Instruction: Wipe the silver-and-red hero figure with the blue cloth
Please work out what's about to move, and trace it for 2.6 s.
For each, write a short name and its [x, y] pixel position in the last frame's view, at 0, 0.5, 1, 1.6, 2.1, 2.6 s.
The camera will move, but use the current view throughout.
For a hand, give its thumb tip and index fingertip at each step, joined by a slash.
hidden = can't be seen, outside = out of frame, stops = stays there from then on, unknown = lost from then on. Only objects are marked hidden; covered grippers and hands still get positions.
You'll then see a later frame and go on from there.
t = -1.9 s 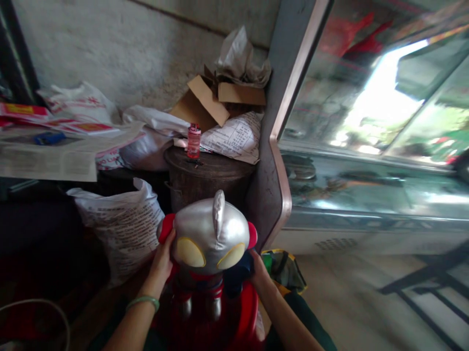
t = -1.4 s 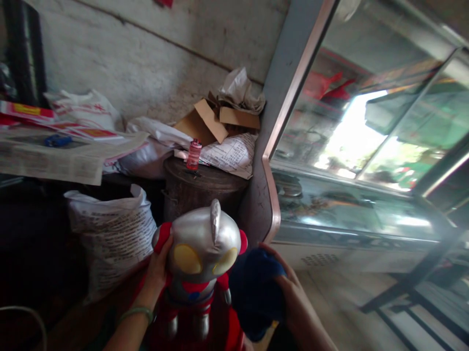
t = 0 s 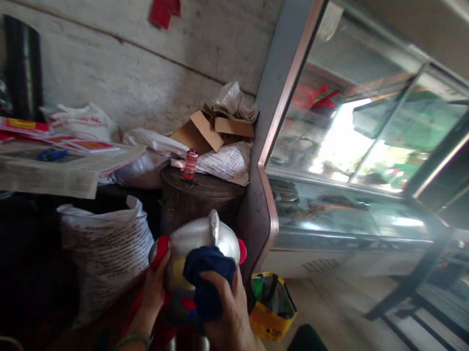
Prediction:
dark blue cloth: [207, 275] [186, 255] [200, 326] [232, 295] [182, 342] outside
left hand: [170, 253]/[170, 248] [169, 252]/[170, 248] [167, 250]/[165, 247] [161, 251]/[163, 248] stops
right hand: [204, 300]/[199, 275] [197, 280]/[181, 245] [198, 343]/[199, 312] [239, 287]/[245, 279] [183, 341]/[197, 314] [199, 338]/[202, 321]

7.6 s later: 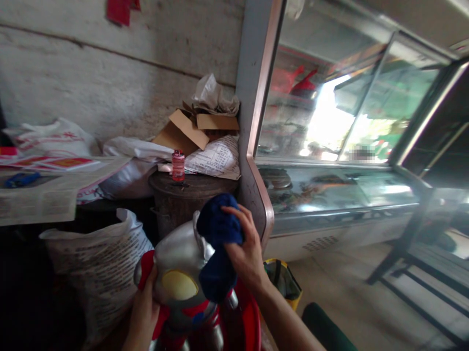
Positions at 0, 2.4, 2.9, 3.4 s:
dark blue cloth: [218, 242] [254, 273] [236, 288] [217, 305]
right hand: [222, 233]/[220, 210] [259, 252]/[251, 252] unknown

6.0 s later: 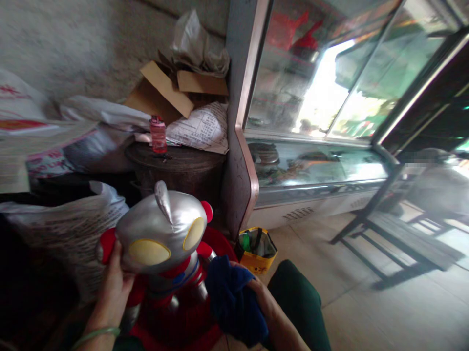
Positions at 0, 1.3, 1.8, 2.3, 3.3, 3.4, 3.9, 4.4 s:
silver-and-red plush hero figure: [163, 258] hidden [166, 259] [166, 255] [169, 254] stops
dark blue cloth: hidden [166, 227] [167, 235] [180, 210] [181, 208] [183, 210] [185, 224] [196, 217]

